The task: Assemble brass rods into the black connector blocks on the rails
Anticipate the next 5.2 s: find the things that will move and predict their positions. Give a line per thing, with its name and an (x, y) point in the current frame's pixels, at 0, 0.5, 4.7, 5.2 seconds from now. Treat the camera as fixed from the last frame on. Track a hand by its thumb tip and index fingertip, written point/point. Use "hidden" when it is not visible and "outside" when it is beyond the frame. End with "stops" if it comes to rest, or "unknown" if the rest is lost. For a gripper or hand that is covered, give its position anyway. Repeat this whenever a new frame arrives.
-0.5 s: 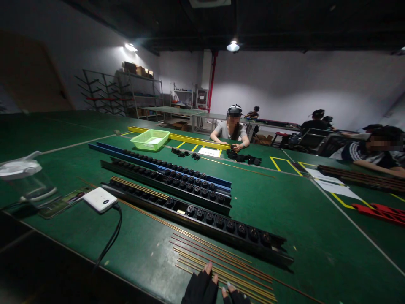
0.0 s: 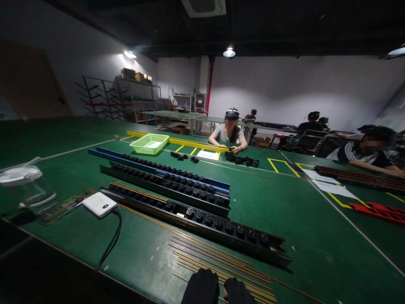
brass rod: (219, 296) (224, 284) (235, 224) (235, 225)
left hand: (206, 282)/(213, 280) (219, 271)/(222, 264) unknown

